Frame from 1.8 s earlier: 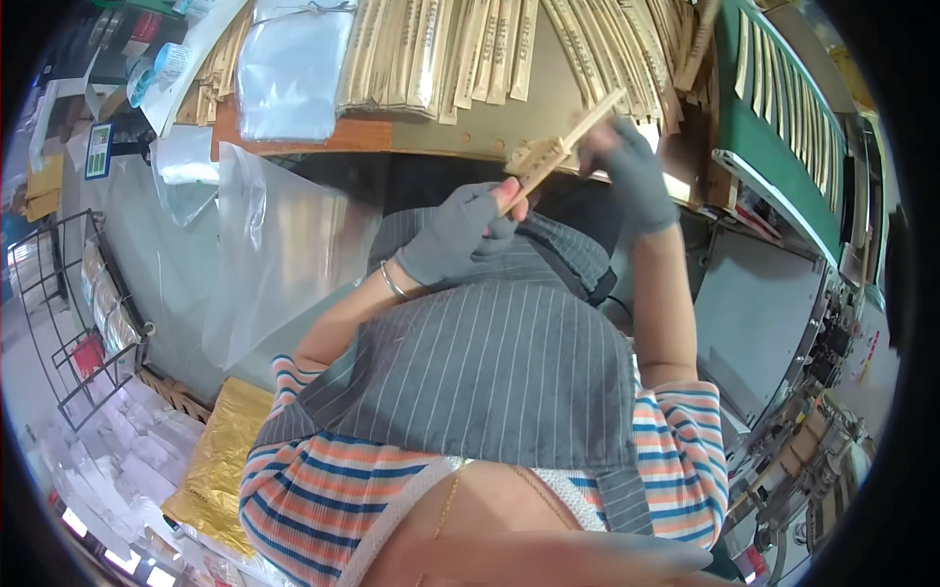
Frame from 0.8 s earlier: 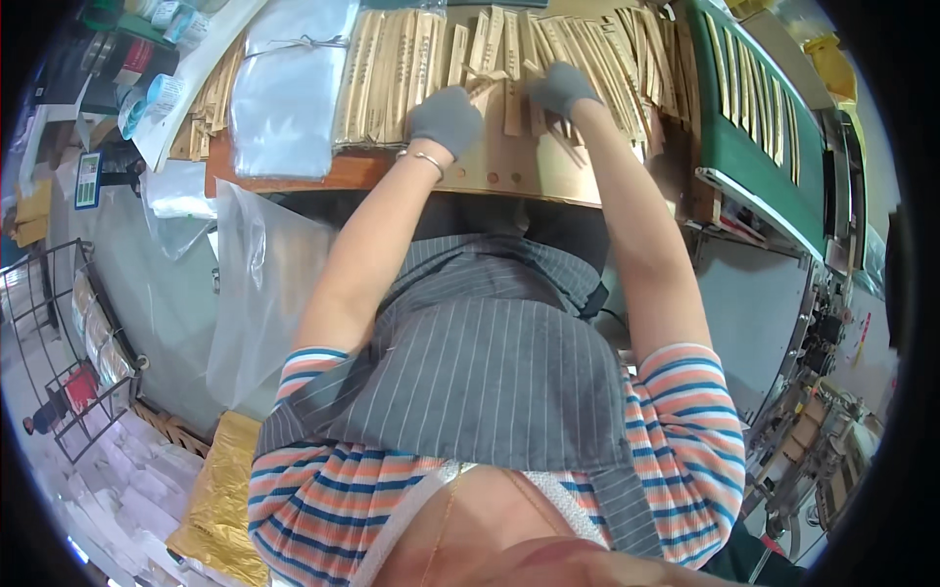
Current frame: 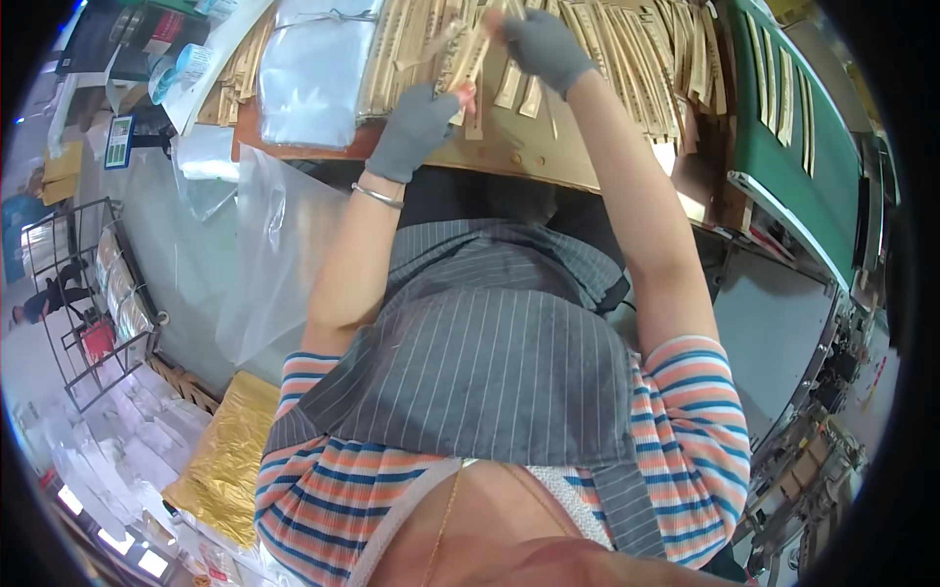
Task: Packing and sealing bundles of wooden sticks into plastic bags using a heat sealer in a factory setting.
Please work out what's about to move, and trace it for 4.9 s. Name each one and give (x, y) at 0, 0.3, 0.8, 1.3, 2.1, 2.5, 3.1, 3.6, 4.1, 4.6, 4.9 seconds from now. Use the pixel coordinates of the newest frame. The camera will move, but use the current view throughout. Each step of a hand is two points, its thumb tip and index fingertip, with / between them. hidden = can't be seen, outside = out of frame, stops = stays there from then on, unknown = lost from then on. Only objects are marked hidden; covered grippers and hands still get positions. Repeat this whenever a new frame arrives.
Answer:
paper-wrapped chopstick pair: (444, 51) (437, 58) (440, 58) (512, 106) (490, 46) (579, 85) (459, 20) hidden hidden hidden hidden
paper-wrapped chopstick pair: hidden hidden hidden hidden hidden hidden hidden hidden (501, 21) (527, 2) outside
bundle of wrapped chopsticks: (624, 70) (624, 70) (624, 70) (624, 70) (624, 70) (624, 70) (624, 70) (638, 73) (628, 77) (617, 65) (592, 87)
left hand: (475, 94)/(468, 115) (460, 93)/(439, 103) (468, 84)/(470, 112) (491, 114)/(478, 114) (432, 82)/(433, 97) (520, 127)/(515, 132) (472, 46)/(473, 64) unknown
right hand: (492, 18)/(502, 42) (506, 57)/(525, 61) (530, 64)/(552, 62) (623, 77)/(632, 66) (819, 371)/(819, 376) (702, 136)/(684, 115) (683, 33)/(718, 39) (671, 43)/(710, 54) (661, 55)/(707, 57) (652, 48)/(697, 51) (618, 63)/(665, 58)

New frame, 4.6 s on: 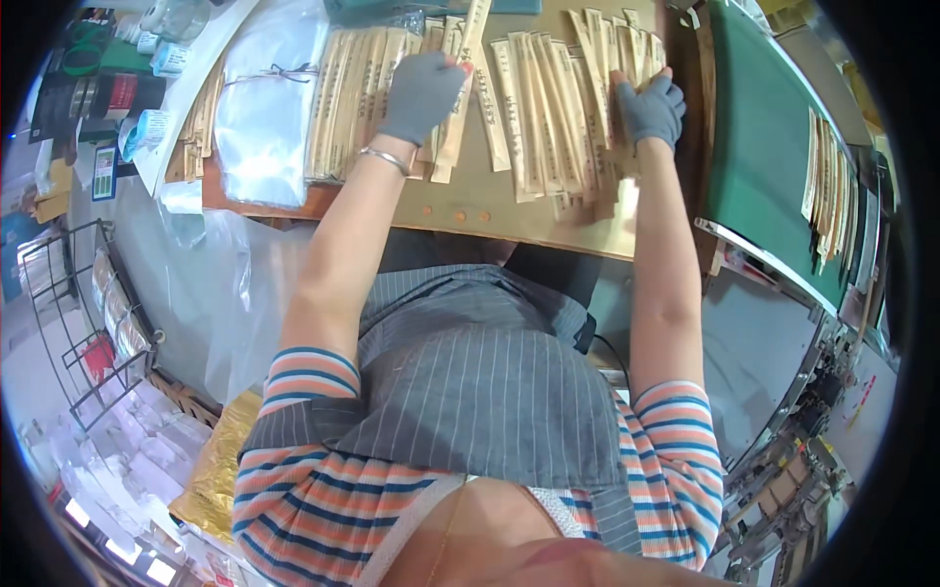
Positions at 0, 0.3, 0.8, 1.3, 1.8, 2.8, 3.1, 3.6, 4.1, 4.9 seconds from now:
paper-wrapped chopstick pair: (472, 41) outside hidden hidden hidden hidden hidden hidden hidden hidden
paper-wrapped chopstick pair: hidden hidden hidden hidden hidden hidden (249, 104) (413, 201) (391, 187) hidden
bundle of wrapped chopsticks: (566, 112) (538, 138) (534, 124) (466, 87) (433, 109) (382, 274) (401, 292) (394, 334) (413, 326) (467, 314)
small clear plastic bag: hidden hidden hidden hidden hidden hidden hidden (267, 204) (299, 205) (446, 215)
left hand: (465, 70)/(456, 79) outside (501, 107)/(447, 76) (487, 91)/(471, 61) (472, 186)/(481, 104) (237, 99)/(225, 102) (248, 151)/(252, 163) (293, 182)/(302, 184) (314, 172)/(329, 172) (440, 299)/(423, 306)
right hand: (617, 75)/(670, 72) (578, 95)/(633, 85) (570, 81)/(621, 77) (489, 81)/(489, 61) (420, 151)/(465, 40) (451, 147)/(442, 157) (448, 155)/(422, 145) (420, 189)/(418, 187) (405, 187)/(387, 160) (505, 244)/(461, 221)

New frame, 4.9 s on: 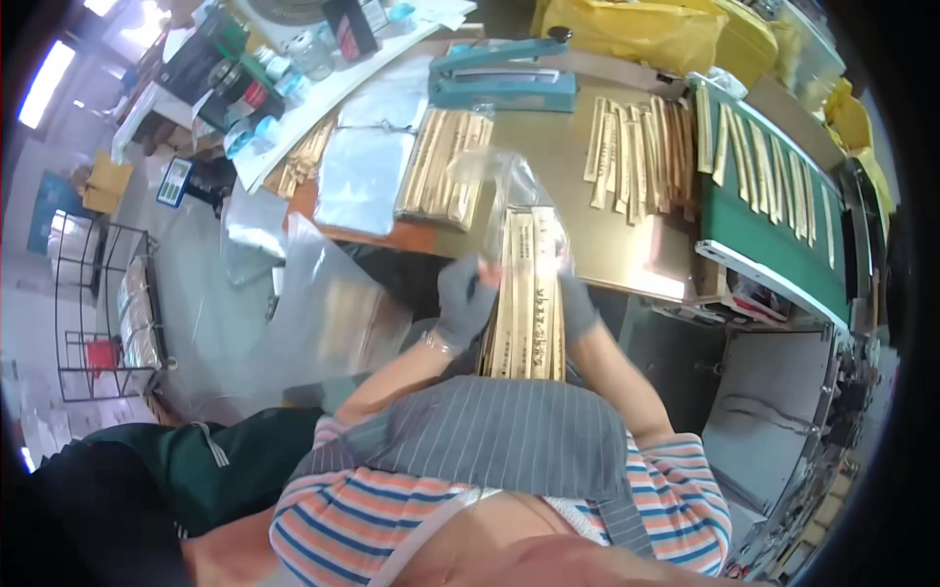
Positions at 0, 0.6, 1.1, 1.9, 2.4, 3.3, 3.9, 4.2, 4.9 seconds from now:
bundle of wrapped chopsticks: (527, 296) (557, 131) (558, 160) (510, 134) (520, 142) (504, 145) stops
small clear plastic bag: (517, 217) (560, 140) (566, 152) (510, 130) (521, 138) (504, 143) stops
bundle of wrapped chopsticks: (640, 154) (640, 154) (640, 154) (640, 154) (640, 154) (630, 143) (626, 111) (621, 134) (475, 271)
left hand: (507, 281)/(489, 295) (511, 107)/(498, 118) (530, 96)/(537, 99) (512, 104)/(508, 110) (510, 115)/(507, 119) (629, 144)/(592, 130) (628, 146)/(614, 114) (611, 197)/(612, 137) (364, 188)/(355, 191)
right hand: (557, 251)/(521, 242) (631, 114)/(634, 108) (648, 100)/(653, 93) (538, 24)/(554, 29) (559, 56)/(567, 60) (642, 137)/(662, 156) (629, 133)/(620, 123) (608, 169)/(642, 112) (527, 178)/(524, 189)

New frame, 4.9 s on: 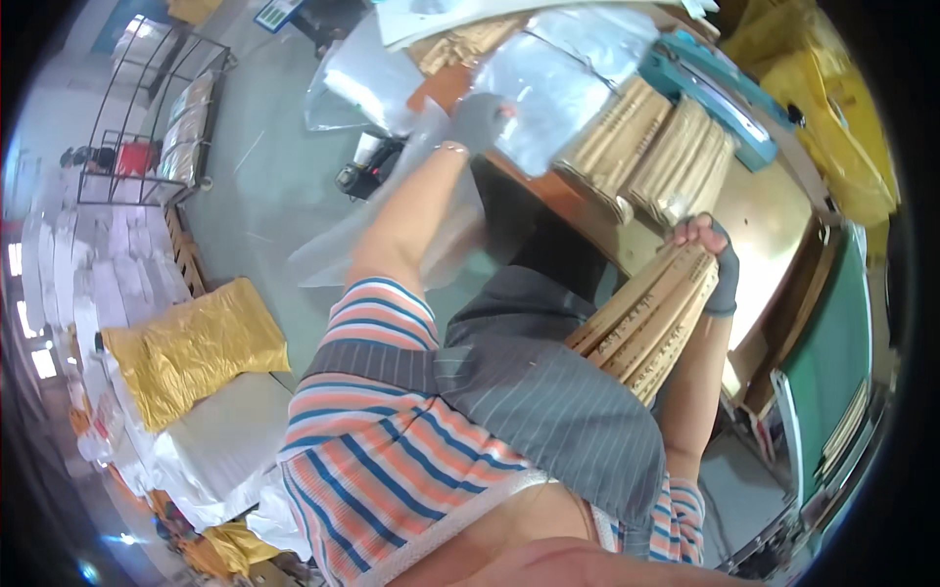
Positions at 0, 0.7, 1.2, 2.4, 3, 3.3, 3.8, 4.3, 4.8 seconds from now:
bundle of wrapped chopsticks: (681, 161) (681, 161) (681, 161) (681, 161) (681, 161) (681, 161) (670, 233) (535, 228) (364, 227)
small clear plastic bag: (681, 158) (681, 158) (681, 158) (681, 158) (681, 158) (681, 158) (669, 233) (536, 228) (364, 227)
bundle of wrapped chopsticks: (649, 320) (647, 342) (634, 334) (764, 244) (684, 168) (683, 166) (684, 167) (569, 194) (390, 208)
small clear plastic bag: (521, 117) (683, 203) (655, 314) (784, 243) (688, 163) (687, 161) (686, 165) (568, 194) (390, 208)
large translucent plastic bag: (397, 220) (397, 220) (397, 220) (397, 220) (397, 220) (397, 220) (397, 220) (418, 209) (416, 235)
left hand: (518, 112)/(505, 108) (715, 167)/(693, 182) (619, 375)/(603, 353) (837, 227)/(845, 188) (695, 124)/(682, 123) (693, 134)/(669, 113) (695, 153)/(667, 144) (410, 200)/(378, 182) (309, 246)/(325, 253)
right hand: (711, 232)/(698, 235) (738, 275)/(717, 229) (668, 362)/(663, 333) (833, 252)/(831, 255) (770, 93)/(776, 104) (763, 114)/(766, 120) (697, 172)/(722, 182) (623, 205)/(581, 181) (403, 220)/(374, 175)

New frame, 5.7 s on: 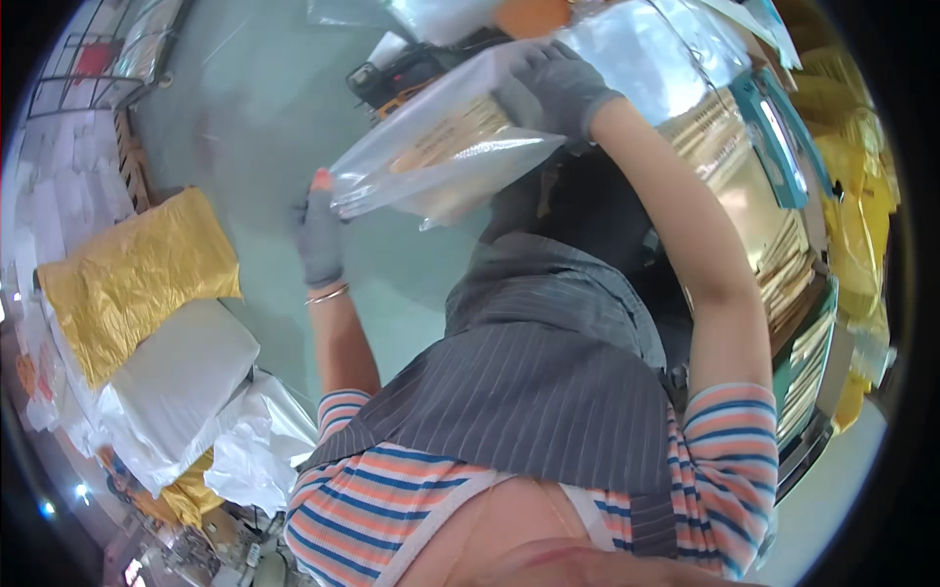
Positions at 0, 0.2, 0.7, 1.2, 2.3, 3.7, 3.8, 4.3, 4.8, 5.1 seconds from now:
bundle of wrapped chopsticks: (786, 271) (786, 271) (786, 271) (785, 273) (803, 276) (714, 344) (702, 334) (688, 318) (817, 282) (802, 294)
small clear plastic bag: hidden hidden hidden hidden hidden (756, 231) (746, 244) (699, 299) (806, 274) (802, 282)
large translucent plastic bag: (441, 147) (485, 114) stops
left hand: (324, 173)/(339, 199) (291, 165)/(292, 169) (728, 179)/(722, 171) (790, 228)/(768, 194) (760, 287)/(796, 251) (795, 209)/(776, 207) (792, 297)/(779, 284) (673, 343)/(658, 325) (818, 226)/(806, 216) (838, 258)/(831, 246)
right hand: (522, 101)/(517, 64) (604, 151)/(619, 86) (811, 362)/(809, 383) (803, 288)/(808, 303) (789, 285)/(823, 263) (770, 307)/(772, 258) (763, 291)/(762, 247) (696, 343)/(677, 325) (828, 313)/(836, 306) (829, 324)/(828, 316)

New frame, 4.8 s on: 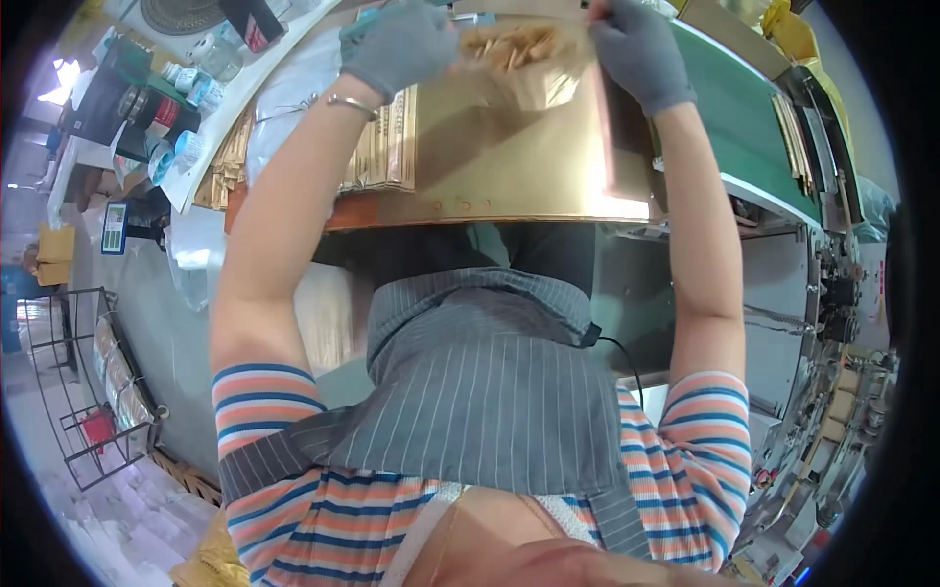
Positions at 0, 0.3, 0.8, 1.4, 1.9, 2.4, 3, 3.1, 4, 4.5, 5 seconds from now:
bundle of wrapped chopsticks: (521, 53) (528, 82) (482, 83) (447, 99) (441, 98) (445, 112) (278, 218) (196, 288) (292, 292) (292, 292) hidden
small clear plastic bag: (524, 62) (532, 70) (487, 64) (446, 94) (441, 93) (444, 108) (278, 218) (196, 288) (292, 292) (292, 292) hidden
small clear plastic bag: hidden hidden hidden hidden hidden hidden hidden hidden hidden (306, 170) (438, 140)
sealed pack of chopsticks: (382, 144) (382, 144) (382, 144) (382, 144) (382, 144) (372, 134) (265, 271) (233, 331) hidden hidden hidden
teal heat sealer: (360, 32) (360, 32) (360, 32) (419, 34) (413, 37) (420, 33) stops
left hand: (451, 36)/(444, 49) (478, 17)/(478, 20) (478, 50)/(468, 3) (432, 65)/(431, 73) (431, 64)/(426, 71) (371, 121)/(350, 112) (260, 274)/(252, 259) (230, 376)/(215, 384) (188, 341)/(193, 338) (296, 176)/(293, 180) (381, 140)/(414, 140)
right hand: (589, 37)/(589, 19) (614, 36)/(608, 34) (521, 7)/(529, 26) outside (470, 0)/outside (474, 101)/(464, 108) (305, 217)/(304, 209) (216, 281)/(200, 260) (351, 139)/(348, 104) (504, 178)/(506, 162) (476, 134)/(489, 140)

